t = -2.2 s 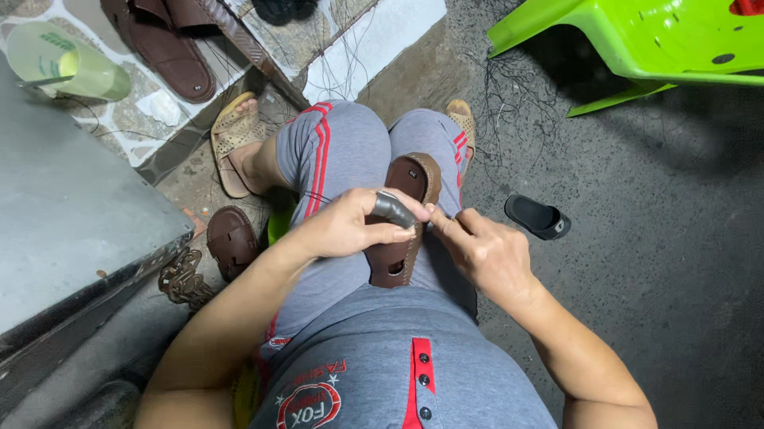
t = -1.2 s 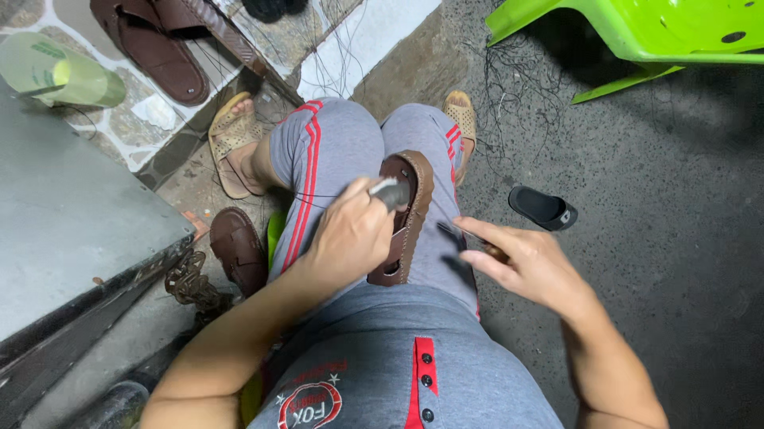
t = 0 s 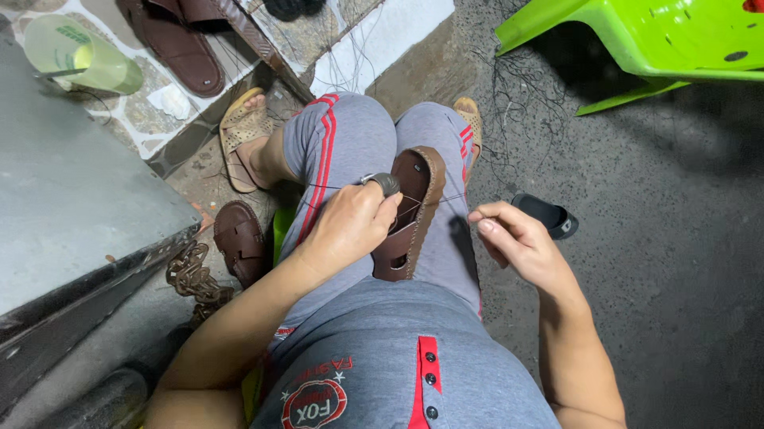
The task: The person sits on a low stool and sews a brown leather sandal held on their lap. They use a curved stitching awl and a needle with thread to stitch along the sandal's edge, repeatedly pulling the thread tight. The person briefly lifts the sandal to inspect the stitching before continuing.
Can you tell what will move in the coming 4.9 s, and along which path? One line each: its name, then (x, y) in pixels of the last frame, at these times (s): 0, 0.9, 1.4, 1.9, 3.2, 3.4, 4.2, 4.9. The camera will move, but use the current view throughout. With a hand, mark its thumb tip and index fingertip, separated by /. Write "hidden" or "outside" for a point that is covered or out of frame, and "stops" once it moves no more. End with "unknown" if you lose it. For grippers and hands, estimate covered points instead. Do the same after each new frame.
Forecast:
brown leather sandal: (409, 216) (414, 202) (417, 204) (417, 202) (411, 217) stops
wooden-handled stitching awl: (489, 229) (442, 254) hidden hidden hidden (462, 212) (465, 206) (461, 222)
black sewing thread: (418, 203) (363, 192) (361, 191) (362, 189) (447, 203) (339, 185) (442, 156) (355, 185)
left hand: (393, 194)/(376, 210) (434, 230)/(411, 233) (444, 228)/(405, 233) (433, 228)/(404, 231) (386, 208)/(389, 206) (414, 210)/(411, 205) (424, 73)/(435, 86) (246, 143)/(220, 149)
right hand: (486, 224)/(471, 221) (421, 259)/(431, 255) (424, 259)/(431, 248) (423, 261)/(429, 249) (619, 161)/(623, 149) (434, 220)/(449, 187) (432, 215)/(432, 213) (453, 232)/(439, 204)

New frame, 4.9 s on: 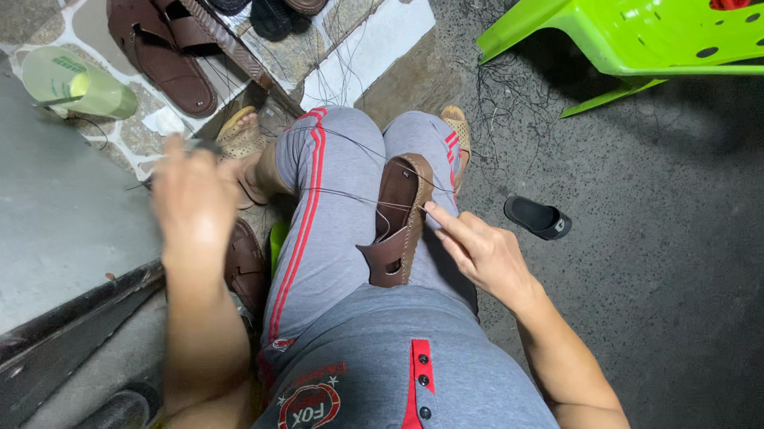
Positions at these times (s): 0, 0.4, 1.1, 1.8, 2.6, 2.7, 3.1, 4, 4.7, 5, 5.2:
wooden-handled stitching awl: (449, 224) (446, 221) (439, 211) (443, 214) (505, 217) (508, 233) (474, 231) (451, 225) (445, 219) (449, 219) (447, 226)
black sewing thread: (346, 194) (393, 205) (384, 204) (318, 197) (447, 208) (443, 214) (342, 201) (330, 203) (329, 202) (328, 202) (404, 197)
left hand: (237, 160)/(212, 167) (411, 185)/(394, 168) (424, 179)/(397, 164) (403, 218)/(407, 222) (414, 200)/(419, 184) (403, 193)/(399, 192) (398, 222)/(389, 227) (408, 233)/(407, 228) (411, 232)/(411, 224) (408, 223)/(409, 213) (402, 214)/(404, 210)
right hand: (443, 234)/(427, 208) (450, 233)/(426, 208) (438, 220)/(423, 205) (442, 218)/(422, 205) (521, 235)/(482, 206) (511, 246)/(485, 220) (440, 233)/(444, 226) (423, 222)/(422, 227) (415, 216)/(415, 220) (420, 217)/(420, 220) (432, 234)/(435, 211)

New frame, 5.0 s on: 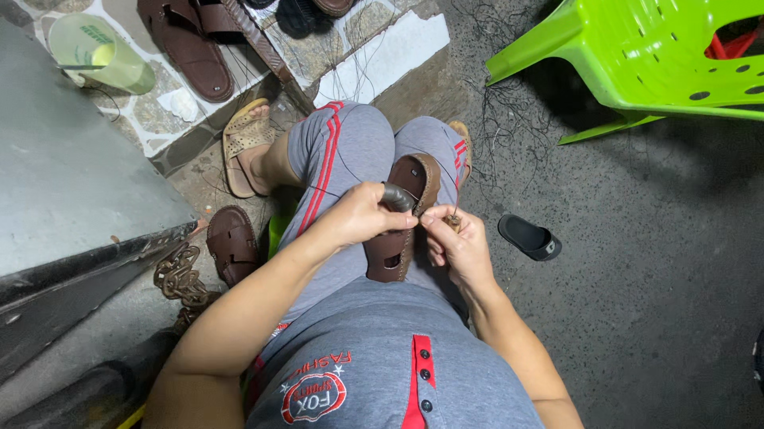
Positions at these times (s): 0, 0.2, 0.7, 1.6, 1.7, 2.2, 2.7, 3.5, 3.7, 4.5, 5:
wooden-handled stitching awl: (452, 220) (450, 227) (518, 219) (462, 203) (463, 206) (461, 203) (516, 223) (455, 220) (458, 216) (449, 209) (446, 203)
black sewing thread: (337, 193) (410, 196) (428, 204) (442, 163) (438, 155) (428, 135) (394, 190) (400, 198) stops
left hand: (413, 222)/(414, 212) (408, 212)/(409, 208) (400, 204)/(404, 201) (395, 163)/(403, 166) (392, 115)/(402, 121) (408, 51)/(409, 68) (175, 73)/(183, 66) (433, 193)/(408, 172) (433, 188)/(407, 166) (433, 188)/(413, 169) (393, 209)/(377, 208)
right hand: (425, 216)/(425, 219) (435, 233)/(439, 212) (527, 201)/(517, 191) (435, 206)/(445, 211) (433, 211)/(438, 214) (432, 213)/(435, 214) (509, 228)/(502, 207) (452, 230)/(435, 204) (459, 227)/(436, 200) (443, 215)/(428, 202) (445, 215)/(428, 199)

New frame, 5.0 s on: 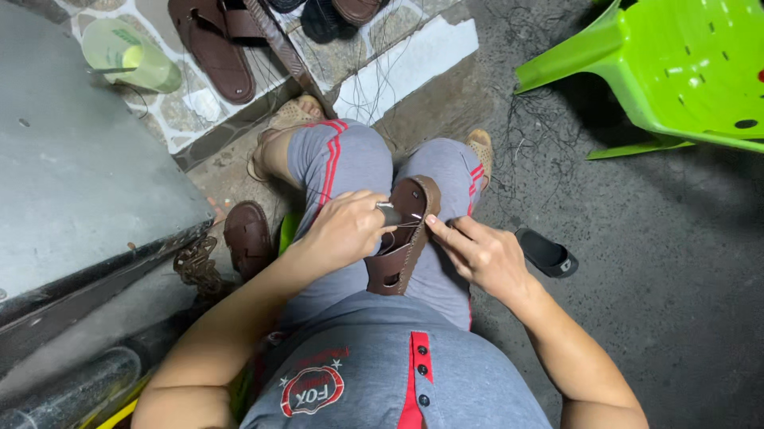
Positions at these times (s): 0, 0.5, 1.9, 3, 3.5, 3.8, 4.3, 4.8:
wooden-handled stitching awl: (448, 229) (438, 228) (469, 257) hidden (449, 230) (447, 223) (445, 233) (452, 246)
black sewing thread: (403, 224) (399, 221) (334, 211) (399, 217) (409, 227) (407, 207) (412, 205) (343, 195)
left hand: (395, 230)/(379, 227) (404, 229)/(406, 225) (388, 235)/(382, 235) (385, 224)/(378, 234) (397, 229)/(392, 228) (369, 147)/(367, 158) (406, 154)/(409, 162) (246, 161)/(219, 167)
right hand: (446, 240)/(430, 224) (438, 242)/(421, 228) (444, 265)/(444, 237) (583, 207)/(570, 199) (425, 230)/(433, 210) (427, 230)/(425, 226) (417, 242)/(416, 239) (458, 257)/(447, 227)

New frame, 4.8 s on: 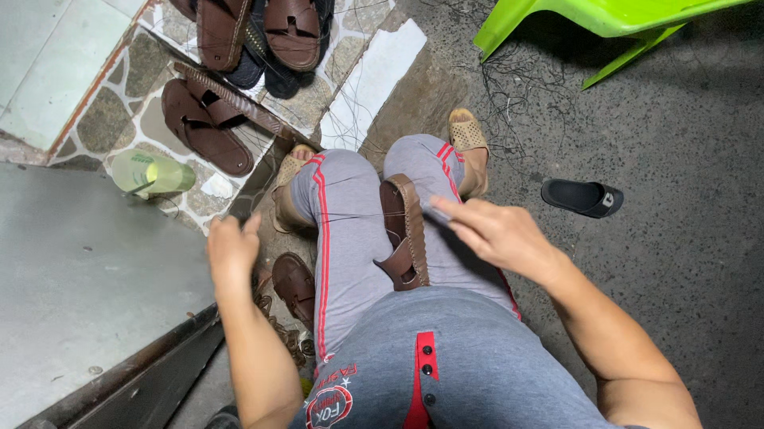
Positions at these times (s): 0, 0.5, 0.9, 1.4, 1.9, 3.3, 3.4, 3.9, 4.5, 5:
wooden-handled stitching awl: (444, 217) (437, 217) (444, 214) (434, 211) (435, 211) (451, 226) (441, 240) (426, 229) (502, 168) (454, 200)
black sewing thread: (352, 216) (392, 215) (392, 215) (394, 218) (400, 223) (346, 231) (343, 232) (341, 233) (442, 205) (411, 161)
left hand: (258, 217)/(240, 232) (398, 200)/(392, 183) (412, 194)/(402, 180) (400, 198)/(386, 191) (380, 238)/(371, 242) (403, 226)/(402, 228) (413, 221)/(412, 226) (402, 225)/(405, 233) (396, 220)/(394, 216) (366, 136)/(375, 144)
right hand: (454, 224)/(433, 202) (441, 223)/(413, 206) (457, 226)/(423, 205) (431, 219)/(418, 211) (435, 220)/(419, 212) (425, 226)/(421, 222) (422, 241)/(415, 238) (432, 238)/(424, 226) (482, 170)/(482, 141) (434, 211)/(431, 210)

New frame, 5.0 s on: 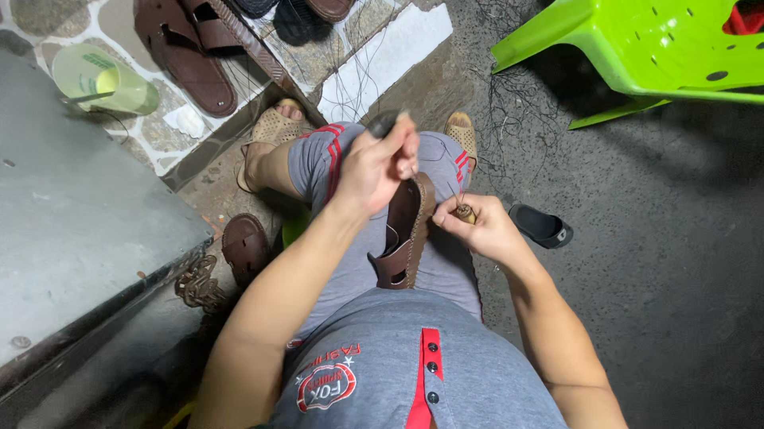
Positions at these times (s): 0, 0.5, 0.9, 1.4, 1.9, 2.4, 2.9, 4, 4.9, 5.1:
wooden-handled stitching awl: (463, 211) (476, 212) (472, 221) (454, 216) (453, 206) (451, 209) (451, 211) (459, 248) (442, 234) (470, 231)
black sewing thread: (436, 161) (439, 211) (361, 193) (401, 208) (401, 208) (326, 184) (331, 201) (358, 198) (355, 198) (405, 203)
left hand: (404, 122)/(409, 134) (439, 221)/(435, 229) (241, 124)/(237, 134) (416, 221)/(415, 171) (426, 221)/(414, 178) (405, 226)/(396, 222) (411, 203)/(403, 211) (421, 226)/(411, 233) (411, 223)/(410, 231) (405, 220)/(405, 226)
right hand: (439, 217)/(437, 215) (449, 220)/(447, 218) (469, 234)/(455, 203) (459, 231)/(435, 209) (461, 218)/(436, 203) (449, 218)/(434, 207) (453, 216)/(436, 207) (428, 251)/(430, 249) (447, 250)/(440, 233) (465, 232)/(449, 224)

